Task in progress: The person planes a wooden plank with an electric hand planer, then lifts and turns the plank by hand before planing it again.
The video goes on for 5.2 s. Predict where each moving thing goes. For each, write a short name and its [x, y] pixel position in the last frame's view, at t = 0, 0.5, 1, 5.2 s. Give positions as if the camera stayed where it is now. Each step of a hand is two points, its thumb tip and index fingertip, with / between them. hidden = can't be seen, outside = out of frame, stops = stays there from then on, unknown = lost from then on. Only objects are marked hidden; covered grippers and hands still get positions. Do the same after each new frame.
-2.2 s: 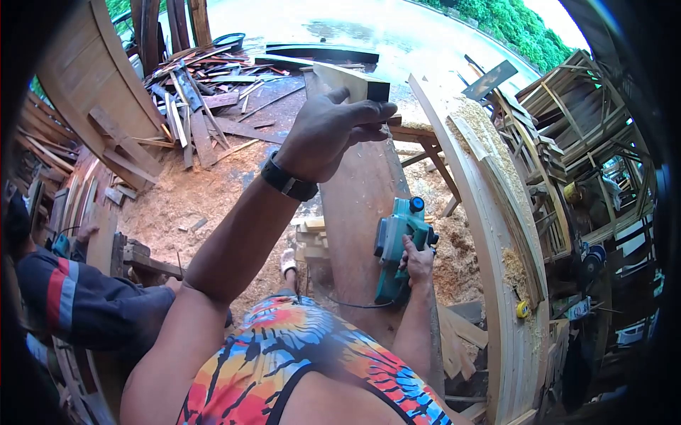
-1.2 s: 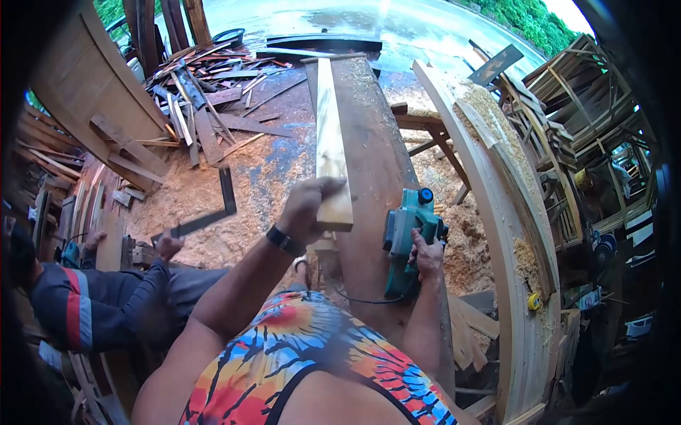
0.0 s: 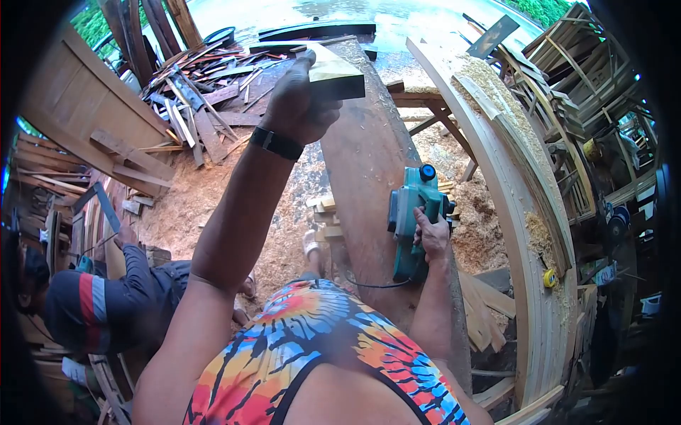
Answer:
light wooden plank: [332, 70] [335, 67] [330, 141] hidden
left hand: [314, 50]/[338, 66] [316, 49]/[341, 64] [357, 170]/[330, 165] unknown

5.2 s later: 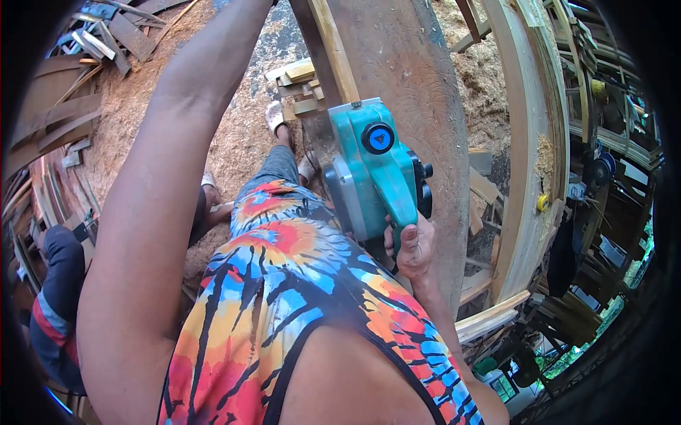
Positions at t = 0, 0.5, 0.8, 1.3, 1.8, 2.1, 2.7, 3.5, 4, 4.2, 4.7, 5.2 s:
light wooden plank: hidden hidden hidden [370, 122] [370, 122] [329, 11] outside outside outside outside outside [308, 5]
teal electric hand planer: hidden hidden hidden [319, 21] outside hidden hidden hidden hidden hidden [427, 67] [449, 168]

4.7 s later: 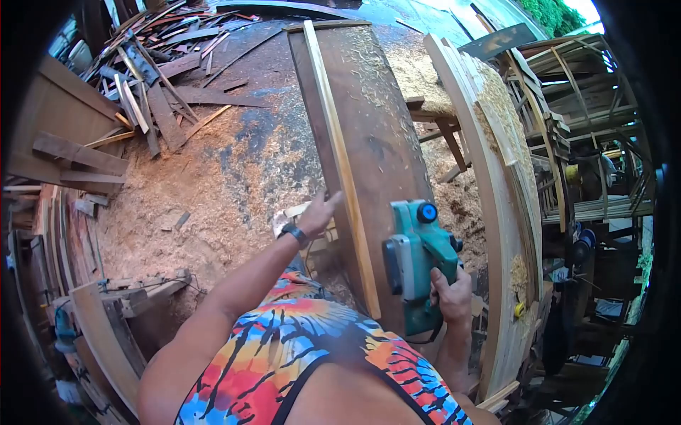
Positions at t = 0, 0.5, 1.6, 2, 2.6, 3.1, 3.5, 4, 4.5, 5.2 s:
light wooden plank: [343, 165] [336, 176] [452, 203] [465, 225] [431, 241] [469, 286] [485, 307] [484, 329] [503, 381] [507, 405]
teal electric hand planer: [421, 263] [433, 315] stops
left hand: [340, 196]/[327, 192] [362, 255]/[330, 235] [446, 225]/[460, 198] [444, 227]/[463, 201] [400, 214]/[417, 198] [441, 216]/[447, 199] [443, 207]/[449, 206] [418, 215]/[441, 208] [429, 228]/[476, 221] [391, 268]/[429, 182]
right hand: [434, 266]/[434, 272] [434, 319]/[439, 316] [431, 318]/[436, 313] stops

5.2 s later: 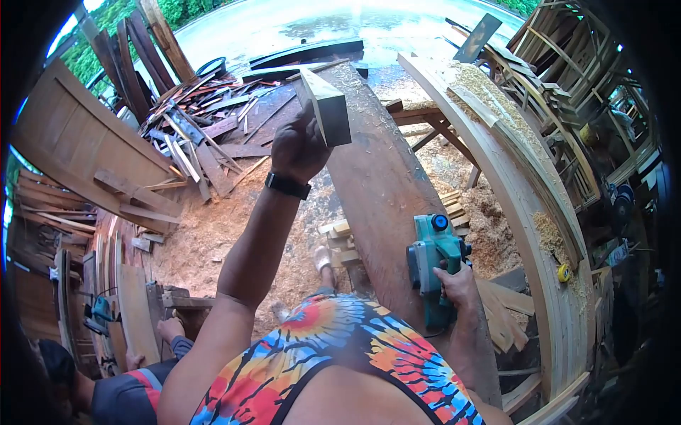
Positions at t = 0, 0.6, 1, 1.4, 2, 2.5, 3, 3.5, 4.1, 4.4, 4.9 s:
light wooden plank: [325, 103] [316, 180] [326, 176] [342, 179] [329, 150] [300, 118] [300, 118] [300, 118] [321, 161] [315, 165] [340, 116]
teal electric hand planer: [437, 268] [433, 266] [427, 274] [393, 273] [369, 246] [346, 186] [319, 122] [375, 187] [455, 304] [458, 309] [459, 311]
left hand: [296, 123]/[325, 94] [362, 198]/[352, 193] [370, 212]/[342, 196] [343, 161]/[333, 155] [337, 142]/[331, 138] [309, 186]/[311, 188] [289, 195]/[292, 201] [329, 190]/[332, 197] [379, 233]/[341, 216] [370, 201]/[354, 190] [318, 119]/[330, 108]
right hand: [436, 270]/[442, 266] [432, 269]/[439, 265] [432, 272]/[437, 270] [402, 287]/[407, 290] [365, 270]/[377, 270] [342, 198]/[352, 200] [309, 112]/[319, 118] [388, 176]/[392, 186] [467, 304]/[475, 306] stops

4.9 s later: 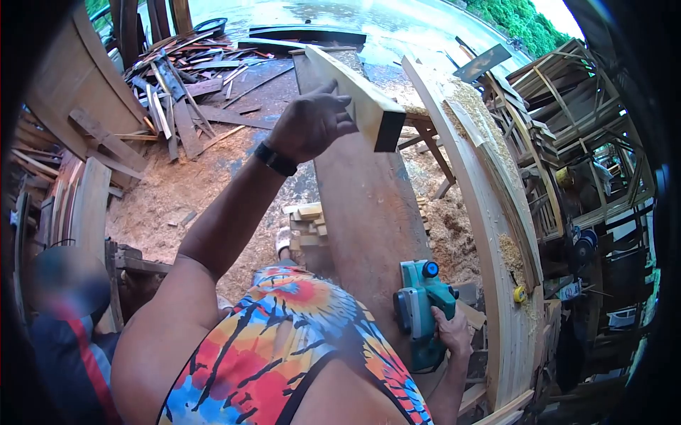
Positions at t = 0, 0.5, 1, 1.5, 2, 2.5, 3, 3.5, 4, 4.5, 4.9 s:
light wooden plank: [356, 96] [362, 81] [363, 78] [348, 78] [339, 81] [337, 81] [354, 78] [356, 79] [331, 95] [350, 83] [347, 79]
left hand: [340, 92]/[352, 85] [348, 72]/[358, 69] [346, 69]/[356, 67] [333, 69]/[350, 67] [325, 74]/[345, 66] [323, 70]/[343, 69] [333, 67]/[348, 63] [332, 70]/[348, 68] [322, 79]/[338, 82] [327, 54]/[339, 63] [306, 44]/[346, 69]

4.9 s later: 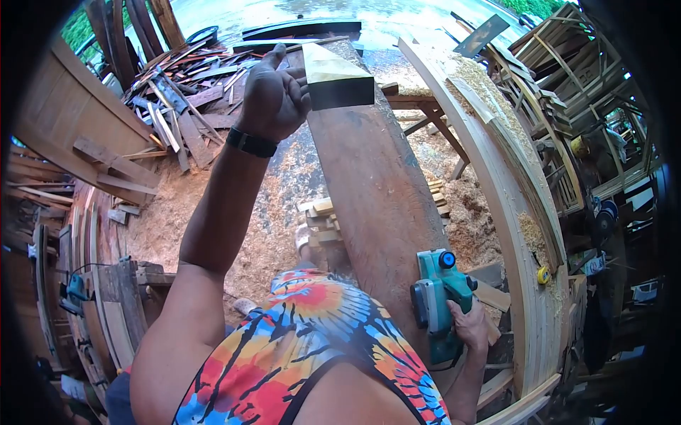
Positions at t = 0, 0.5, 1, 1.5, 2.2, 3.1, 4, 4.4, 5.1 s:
light wooden plank: [332, 72] [330, 68] [328, 68] [346, 64] [350, 63] [332, 67] [333, 157] [343, 161] [348, 175]
teal electric hand planer: [442, 301] [442, 302] [442, 302] [441, 303] [442, 303] [441, 302] [433, 303] [427, 297] [379, 269]
left hand: [277, 46]/[325, 63] [267, 43]/[323, 60] [268, 45]/[312, 65] [284, 38]/[331, 55] [290, 36]/[331, 57] [269, 42]/[324, 61] [356, 208]/[351, 196] [359, 188]/[337, 170] [341, 122]/[331, 109]
right hand: [451, 300]/[453, 301] [451, 299]/[453, 301] [451, 300]/[453, 300] [450, 301]/[454, 302] [450, 301]/[452, 303] [451, 301]/[453, 300] [442, 313]/[443, 306] [439, 310]/[438, 303] [375, 305]/[387, 300]

